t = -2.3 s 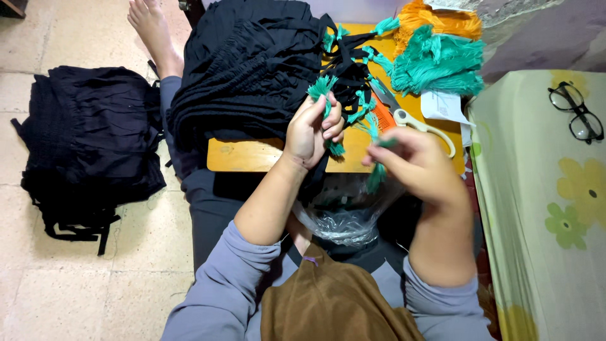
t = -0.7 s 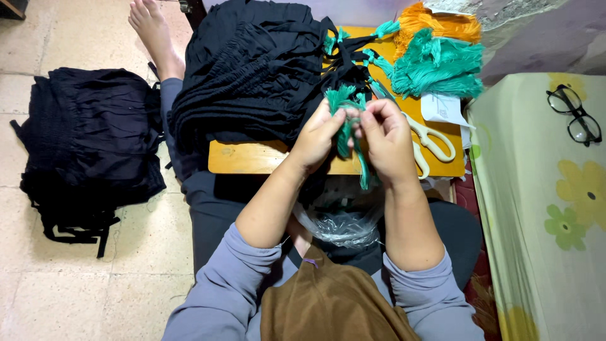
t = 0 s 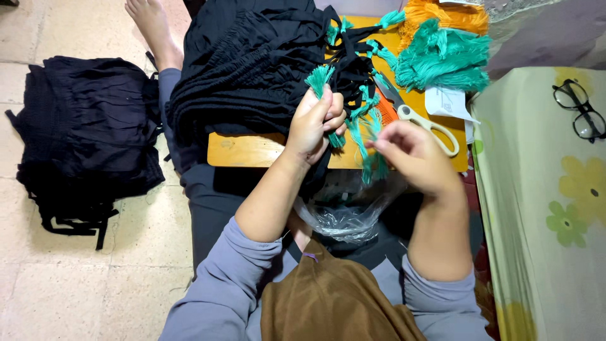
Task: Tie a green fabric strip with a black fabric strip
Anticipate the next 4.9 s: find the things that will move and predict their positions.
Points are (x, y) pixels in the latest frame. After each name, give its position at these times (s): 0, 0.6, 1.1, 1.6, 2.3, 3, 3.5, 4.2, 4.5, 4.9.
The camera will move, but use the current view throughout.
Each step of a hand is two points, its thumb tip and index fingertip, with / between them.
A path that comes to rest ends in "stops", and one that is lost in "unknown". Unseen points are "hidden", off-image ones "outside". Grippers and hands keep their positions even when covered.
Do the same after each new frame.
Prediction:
thick green thread bundle: (327, 104) (327, 103) (337, 111) (343, 113) (339, 116) (329, 111) (334, 114) (444, 90) (453, 99) (453, 99)
left hand: (329, 87)/(331, 91) (327, 87)/(335, 90) (334, 89)/(349, 94) (353, 96)/(362, 93) (345, 92)/(355, 101) (331, 86)/(340, 101) (333, 85)/(348, 95) (342, 70)/(355, 57) (331, 67)/(348, 60) (341, 93)/(351, 94)
right hand: (374, 142)/(375, 143) (385, 135)/(368, 131) (339, 110)/(344, 106) (363, 101)/(365, 98) (366, 96)/(364, 102) (427, 132)/(425, 136) (398, 103)/(393, 86) (433, 86)/(446, 62) (357, 148)/(333, 134) (370, 122)/(365, 115)

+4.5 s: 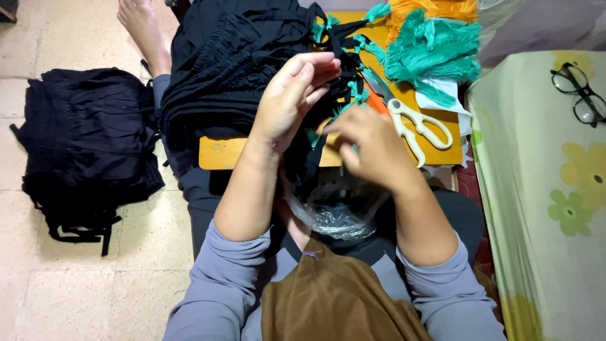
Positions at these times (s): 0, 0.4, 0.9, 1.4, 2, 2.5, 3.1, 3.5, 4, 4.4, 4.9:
thin green thread strip: (347, 140) (346, 137) (350, 126) (363, 137) (360, 105) (355, 117) (358, 107) (348, 106) (344, 106) (338, 102) (338, 105)
left hand: (312, 66)/(331, 58) (326, 92)/(336, 92) (327, 96)/(336, 102) (356, 119)/(362, 113) (351, 118)/(362, 120) (355, 129)/(368, 119) (353, 115)/(360, 128) (338, 116)/(350, 123) (342, 111)/(347, 120) (335, 109)/(342, 115) (336, 111)/(342, 119)
right hand: (346, 146)/(322, 133) (359, 119)/(354, 113) (351, 125)/(357, 123) (366, 108)/(369, 114) (351, 110)/(348, 107) (358, 97)/(346, 96) (363, 102)/(362, 89) (385, 82)/(383, 82) (351, 109)/(353, 113) (344, 114)/(347, 105) (345, 111)/(348, 112)

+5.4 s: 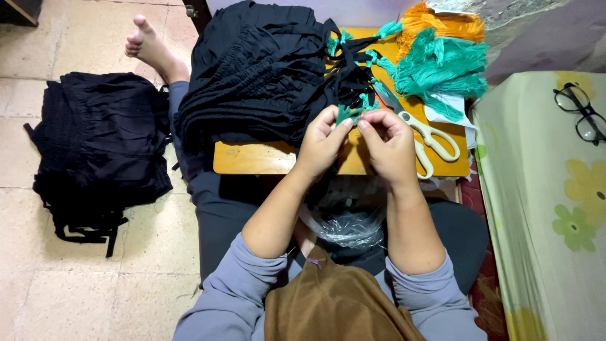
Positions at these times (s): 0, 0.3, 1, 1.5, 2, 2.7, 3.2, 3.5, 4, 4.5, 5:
thin green thread strip: (344, 115) (340, 114) (336, 115) (331, 113) (334, 114) (334, 113) (329, 112) (328, 112) (336, 125) (354, 122) (354, 120)
left hand: (348, 120)/(348, 126) (347, 118)/(348, 122) (343, 117)/(345, 120) (338, 114)/(339, 117) (344, 115)/(346, 118) (345, 115)/(350, 115) (336, 112)/(342, 117) (336, 111)/(341, 117) (323, 103)/(355, 110) (348, 74)/(363, 139) (344, 138)/(369, 129)
right hand: (359, 123)/(360, 123) (361, 123)/(359, 116) (365, 119)/(364, 120) (398, 138)/(402, 140) (368, 124)/(364, 110) (359, 114)/(359, 119) (360, 114)/(359, 118) (387, 108)/(392, 110) (366, 132)/(363, 131) (362, 93)/(354, 83) (376, 92)/(372, 91)

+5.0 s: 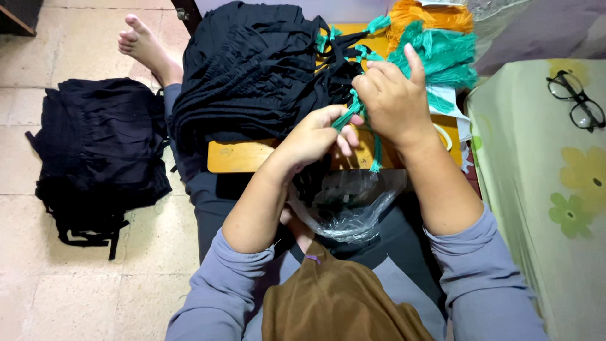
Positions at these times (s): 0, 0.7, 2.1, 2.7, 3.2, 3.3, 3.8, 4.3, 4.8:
thin green thread strip: (345, 117) (352, 108) (322, 58) (290, 73) (286, 67) (289, 67) (290, 73) (286, 71) (312, 75)
knotted green thread hank: (376, 137) (375, 138) (378, 137) (362, 130) stops
black drawstring with green tassel: hidden hidden hidden (302, 118) (329, 74) (338, 65) (335, 60) (328, 56) (328, 56)
left hand: (335, 134)/(360, 124) (353, 111)/(358, 121) (311, 67)/(316, 85) (295, 62)/(300, 74) (287, 62)/(295, 74) (290, 66)/(297, 78) (295, 67)/(298, 83) (284, 66)/(293, 79) (314, 75)/(316, 94)
right hand: (365, 87)/(362, 87) (363, 83)/(357, 87) (367, 79)/(358, 61) (302, 133)/(302, 124) (346, 57)/(329, 57) (363, 48)/(343, 42) (349, 62)/(335, 24) (325, 120)/(322, 112) (345, 67)/(338, 61)

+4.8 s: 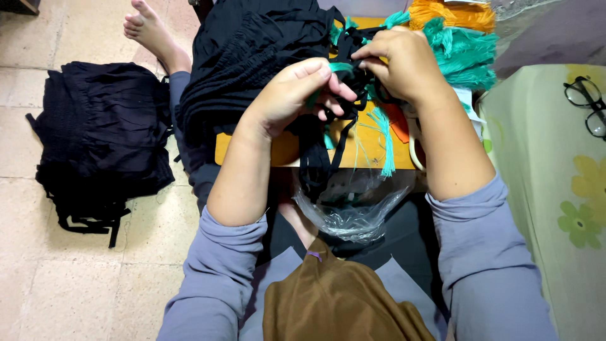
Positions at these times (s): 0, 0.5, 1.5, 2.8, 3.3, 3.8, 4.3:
thin green thread strip: (329, 69) (316, 72) (305, 72) (306, 67) (314, 76) (310, 75) (302, 66)
black drawstring with green tassel: (342, 145) (342, 145) (312, 123) (346, 88) (351, 75) (357, 65) (360, 67)
left hand: (332, 69)/(333, 89) (316, 66)/(320, 84) (308, 64)/(315, 79) (314, 63)/(312, 76) (315, 73)/(320, 90) (310, 71)/(315, 89) (300, 66)/(306, 81)
right hand: (360, 63)/(354, 56) (364, 66)/(354, 55) (318, 127)/(319, 123) (359, 72)/(353, 80) (360, 54)/(353, 65) (376, 38)/(368, 53) (391, 45)/(382, 59)

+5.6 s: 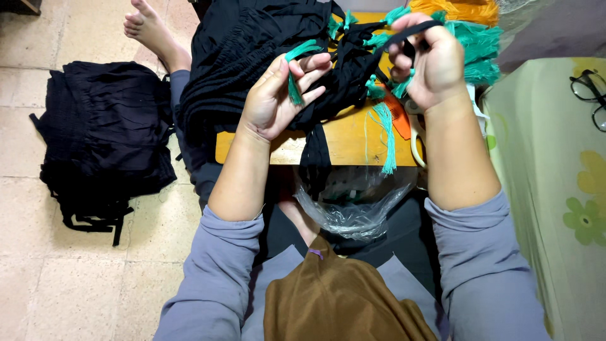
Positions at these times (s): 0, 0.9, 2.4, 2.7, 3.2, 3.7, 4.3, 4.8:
black drawstring with green tassel: (402, 35) (414, 45) (361, 91) (352, 123) (338, 125) (345, 137) stops
left hand: (286, 61)/(295, 77) (297, 63)/(306, 80) stops
right hand: (414, 35)/(398, 28) (424, 38)/(404, 24) (369, 89)/(346, 79) (364, 114)/(345, 124) (346, 114)/(342, 116) (380, 118)/(397, 119) (386, 111)/(391, 116) (373, 112)/(375, 113)

